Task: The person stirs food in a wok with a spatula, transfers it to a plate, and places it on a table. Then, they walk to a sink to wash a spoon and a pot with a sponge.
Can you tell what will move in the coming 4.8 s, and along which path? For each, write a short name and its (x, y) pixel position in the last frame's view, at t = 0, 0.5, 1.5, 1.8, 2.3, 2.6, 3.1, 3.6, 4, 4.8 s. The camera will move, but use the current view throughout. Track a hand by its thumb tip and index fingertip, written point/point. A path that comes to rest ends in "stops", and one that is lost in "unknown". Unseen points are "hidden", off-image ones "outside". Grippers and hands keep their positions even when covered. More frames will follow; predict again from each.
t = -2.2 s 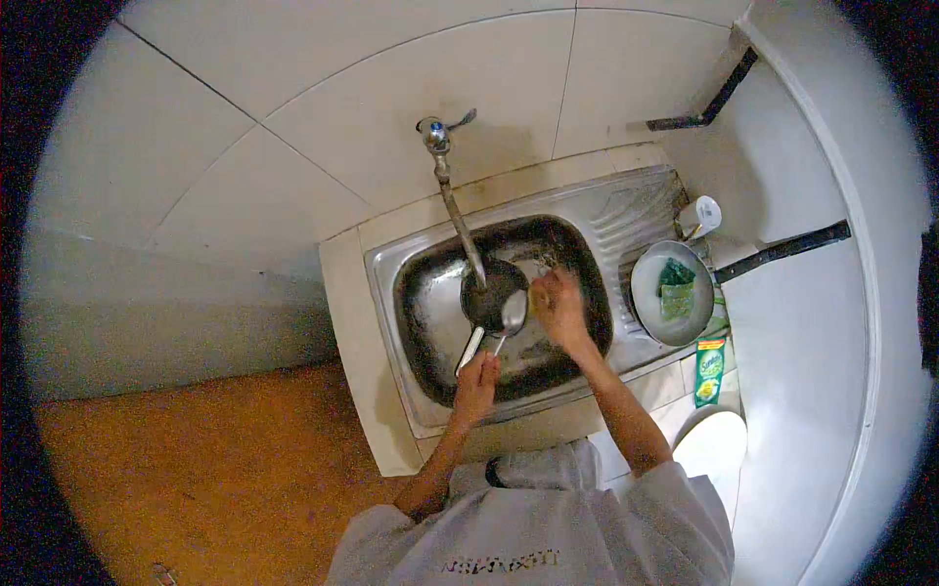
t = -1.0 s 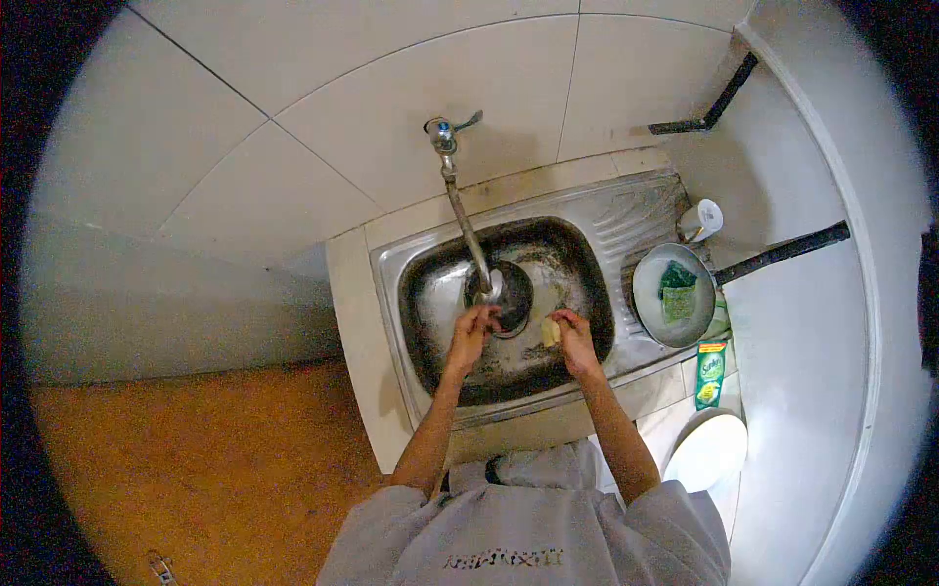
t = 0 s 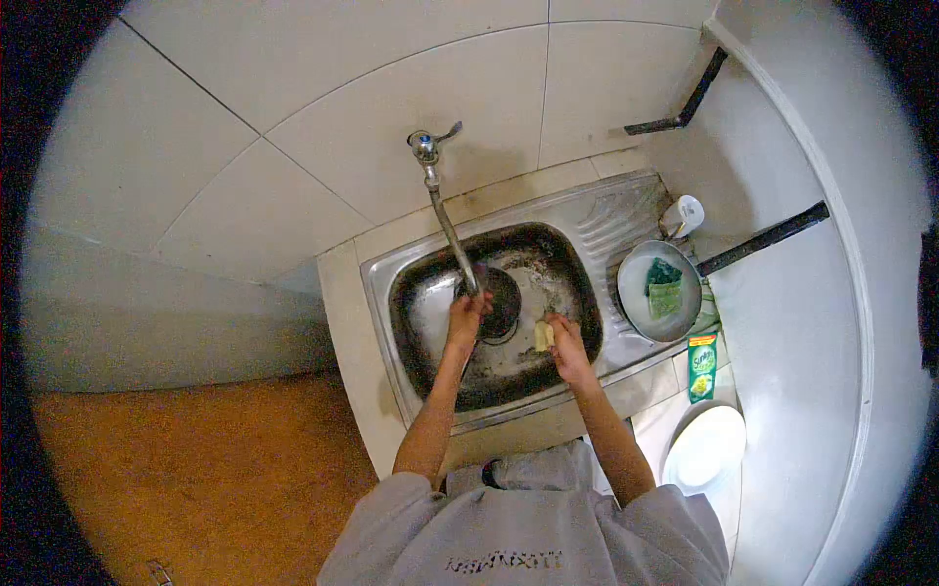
metal spoon: (477, 302) (480, 329) (463, 277) (497, 326) (610, 356) (688, 466) (692, 528) (715, 521) stops
yellow sponge: (543, 337) (551, 344) (593, 412) (634, 449) (682, 500) (704, 538) outside (708, 550) (600, 422) (593, 326)
small dark strainer pot with white handle: (491, 300) (491, 300) (491, 300) (491, 300) (491, 300) (491, 300) (491, 300) (491, 300) (491, 300) (468, 310)
left hand: (483, 287)/(490, 295) (480, 302)/(488, 305) (470, 281)/(474, 300) (506, 324)/(514, 331) (634, 378)/(634, 364) (696, 489)/(699, 481) (690, 543)/(687, 540) (693, 529)/(695, 517) (469, 353)/(458, 341) (471, 342)/(464, 351)
right hand: (553, 313)/(544, 314) (560, 322)/(553, 321) (612, 398)/(602, 396) (653, 438)/(642, 435) (701, 492)/(691, 489) (718, 535)/(714, 531) outside (723, 548)/(718, 542) (610, 401)/(603, 402) (592, 322)/(591, 313)

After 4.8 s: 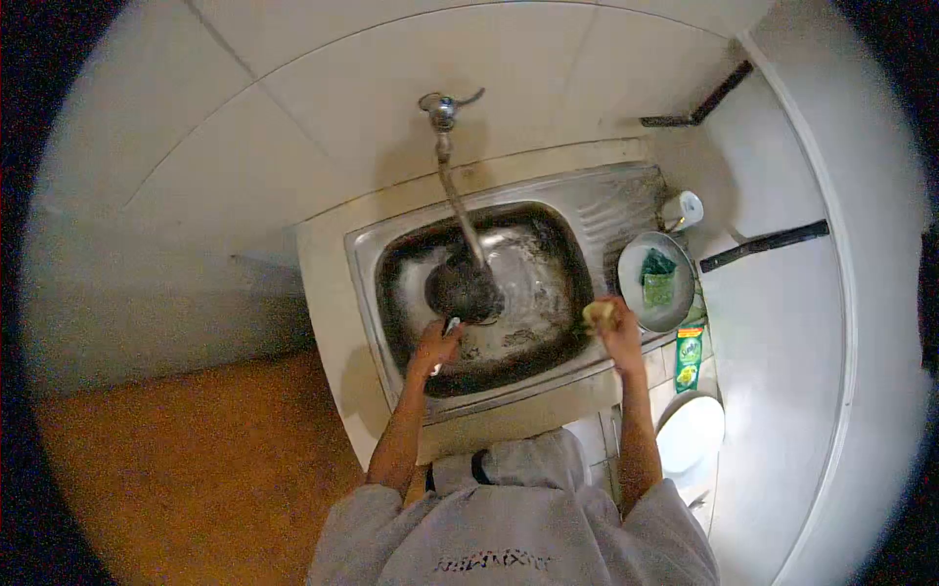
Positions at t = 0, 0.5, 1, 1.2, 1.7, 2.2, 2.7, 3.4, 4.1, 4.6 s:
yellow sponge: (596, 314) (629, 283) stops
small dark strainer pot with white handle: (461, 289) (436, 290) (442, 293) (455, 294) (461, 297) (481, 293) (490, 269) (479, 290) (494, 275) (507, 283)
light green scouring pad: (659, 290) (659, 289) (670, 290) (660, 283) (478, 296) (482, 327) (473, 318) (461, 304) (468, 296) (475, 309)
left hand: (463, 323)/(454, 333) (446, 329)/(436, 334) (445, 334)/(438, 334) (449, 340)/(447, 339) (467, 345)/(449, 334) (471, 331)/(460, 327) (471, 305)/(458, 304) (450, 333)/(451, 318) (476, 332)/(465, 318) (490, 335)/(483, 331)
right hand: (596, 309)/(594, 300) (651, 282)/(666, 273) (660, 286)/(674, 283) (649, 283)/(658, 278) (482, 310)/(476, 300) (489, 326)/(482, 313) (487, 294)/(487, 286) (460, 299)/(456, 300) (465, 291)/(464, 275) (478, 310)/(469, 289)

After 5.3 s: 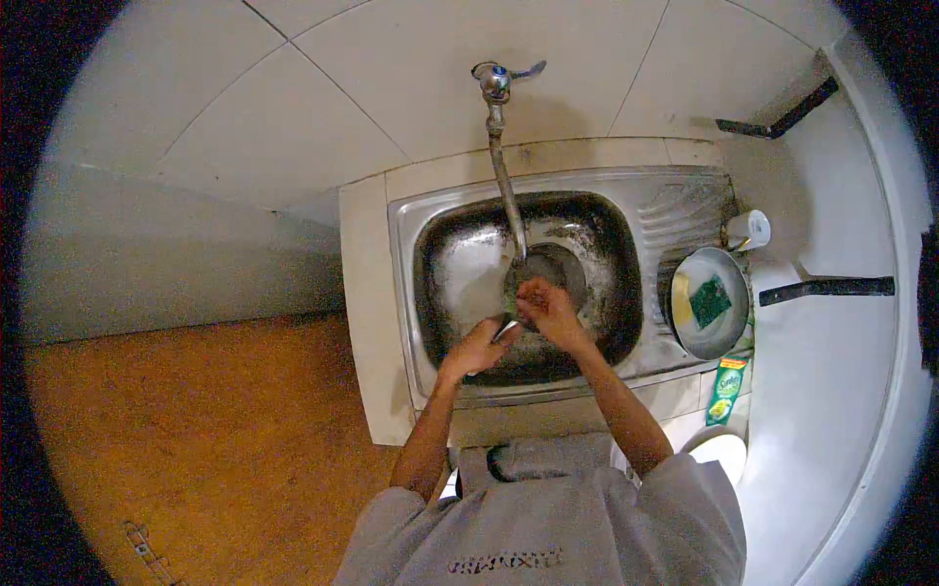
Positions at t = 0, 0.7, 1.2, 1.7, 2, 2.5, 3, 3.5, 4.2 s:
small dark strainer pot with white handle: (544, 280) (538, 272) (529, 280) (538, 267) (531, 274) (528, 285) (508, 281) (510, 277) (516, 277)
light green scouring pad: (521, 297) (509, 283) (533, 257) (510, 260) (526, 258) (515, 258) (504, 259) hidden hidden
left hand: (518, 329)/(504, 337) (517, 331)/(513, 323) (519, 333)/(513, 316) (521, 326)/(513, 308) (519, 330)/(509, 314) (513, 327)/(497, 314) (490, 286)/(465, 300) (502, 282)/(479, 281) (513, 288)/(498, 281)
right hand: (517, 296)/(519, 292) (506, 282)/(517, 280) (521, 257)/(530, 258) (517, 258)/(521, 252) (524, 265)/(528, 256) (532, 306)/(531, 295) (499, 273)/(497, 263) (524, 289)/(514, 273) (526, 284)/(524, 278)

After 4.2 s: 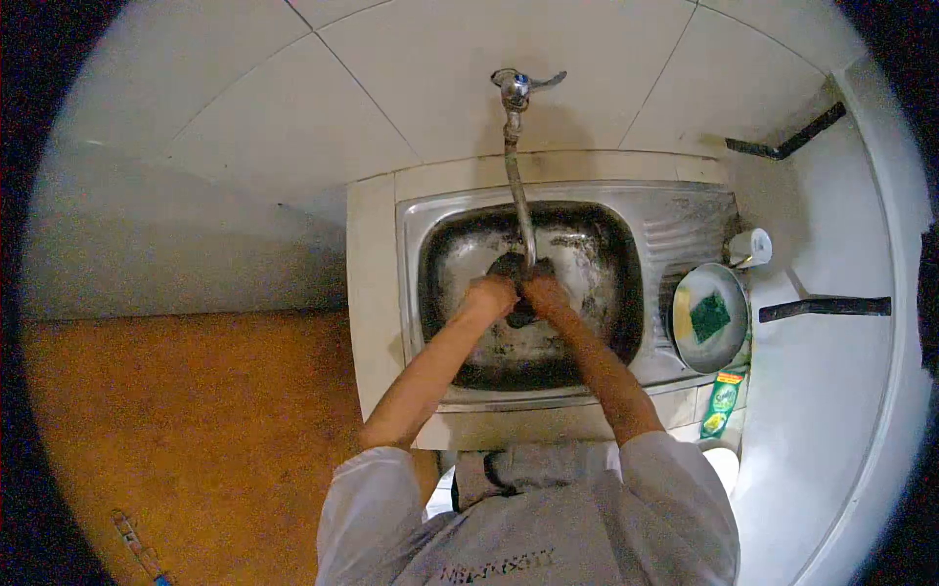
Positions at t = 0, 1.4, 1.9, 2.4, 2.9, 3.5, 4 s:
small dark strainer pot with white handle: (519, 284) (531, 272) (531, 269) (525, 269) (525, 263) (524, 268) (528, 273)
left hand: (516, 295)/(501, 286) (502, 306)/(491, 295) (503, 301)/(497, 294) (500, 299)/(492, 292) (508, 284)/(496, 286) (488, 295)/(492, 279) (485, 308)/(484, 283)
right hand: (529, 291)/(527, 285) (522, 303)/(522, 292) (533, 293)/(538, 283) (539, 288)/(538, 285) (508, 283)/(503, 277) (497, 286)/(494, 277) (499, 281)/(501, 275)

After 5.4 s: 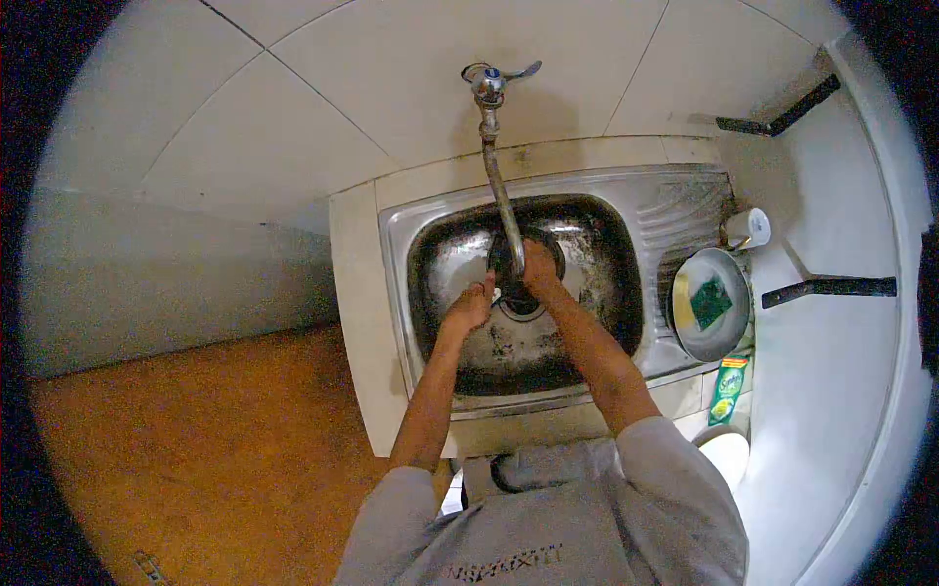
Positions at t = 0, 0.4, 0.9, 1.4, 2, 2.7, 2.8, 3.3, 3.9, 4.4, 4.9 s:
small dark strainer pot with white handle: (522, 267) (528, 270) (527, 267) (534, 269) (529, 269) (517, 274) (515, 276) (520, 274) (499, 275) (506, 288) (502, 287)
light green scouring pad: hidden hidden hidden hidden hidden hidden hidden hidden (551, 288) (537, 289) (525, 286)
left hand: (490, 287)/(489, 271) (486, 288)/(490, 267) (496, 276)/(483, 285) (508, 269)/(495, 286) (514, 277)/(494, 289) (508, 304)/(485, 306) (506, 302)/(484, 303) (499, 300)/(488, 295) (464, 322)/(466, 305) (486, 326)/(467, 315) (501, 336)/(482, 328)
right hand: (518, 255)/(518, 243) (509, 277)/(509, 264) (522, 274)/(531, 262) (515, 274)/(519, 266) (526, 285)/(526, 274) (510, 292)/(508, 269) (518, 283)/(517, 264) (502, 300)/(503, 284) (557, 282)/(563, 270) (545, 298)/(548, 268) (530, 302)/(535, 260)

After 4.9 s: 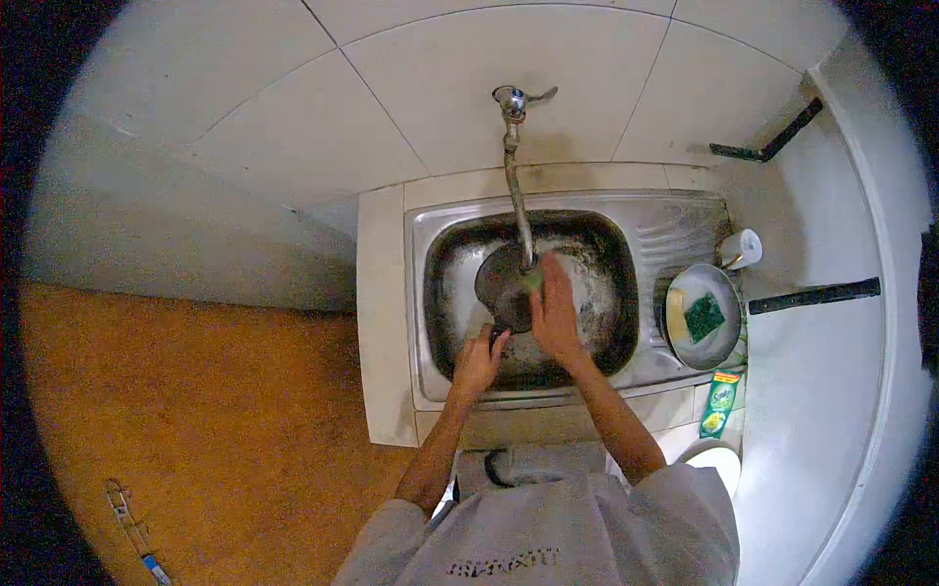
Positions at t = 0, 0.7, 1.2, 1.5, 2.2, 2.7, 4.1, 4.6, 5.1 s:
small dark strainer pot with white handle: (511, 287) (524, 307) (535, 309) (533, 296) (515, 299) (537, 288) (523, 289) (506, 305) (516, 305)
light green scouring pad: (531, 281) (549, 272) (507, 298) (512, 293) (529, 281) (528, 303) (704, 326) stops
left hand: (505, 330)/(488, 324) (495, 345)/(476, 325) (484, 341)/(475, 320) (487, 330)/(479, 314) (500, 332)/(477, 327) (510, 331)/(493, 324) (493, 317)/(512, 345) (481, 329)/(511, 353) (497, 319)/(516, 347)
right hand: (535, 297)/(542, 259) (557, 269)/(545, 256) (505, 321)/(500, 299) (506, 324)/(508, 291) (534, 273)/(541, 248) (518, 319)/(516, 288) (586, 307)/(585, 300) (507, 248)/(503, 246) (546, 298)/(567, 319)

